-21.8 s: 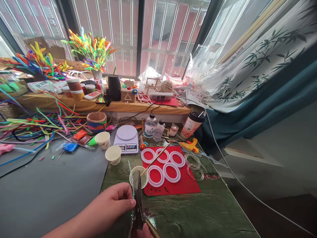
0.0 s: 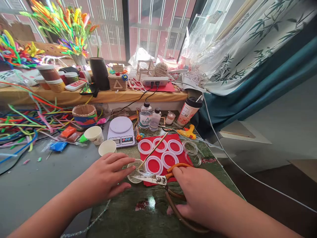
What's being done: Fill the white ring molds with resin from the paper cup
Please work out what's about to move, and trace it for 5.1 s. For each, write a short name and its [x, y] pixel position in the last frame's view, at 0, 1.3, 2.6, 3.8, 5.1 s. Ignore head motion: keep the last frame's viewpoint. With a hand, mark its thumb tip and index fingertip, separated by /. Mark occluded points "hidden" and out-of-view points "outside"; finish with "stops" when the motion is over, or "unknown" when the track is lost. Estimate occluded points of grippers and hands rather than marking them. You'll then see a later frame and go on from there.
large scissors with orange-brown handles: [163, 180] [168, 178] [183, 179] [213, 170] [199, 200]
wooden stirring stick: [152, 151] [152, 151] [152, 151] [152, 151] [149, 165]
left hand: [128, 178]/[136, 169] [139, 182]/[142, 178] [115, 175]/[117, 177] [138, 184]/[138, 159] [139, 182]/[138, 162]
right hand: [171, 211]/[174, 183] [180, 207]/[181, 181] [194, 194]/[194, 183] [211, 181]/[220, 186] [148, 166]/[141, 174]

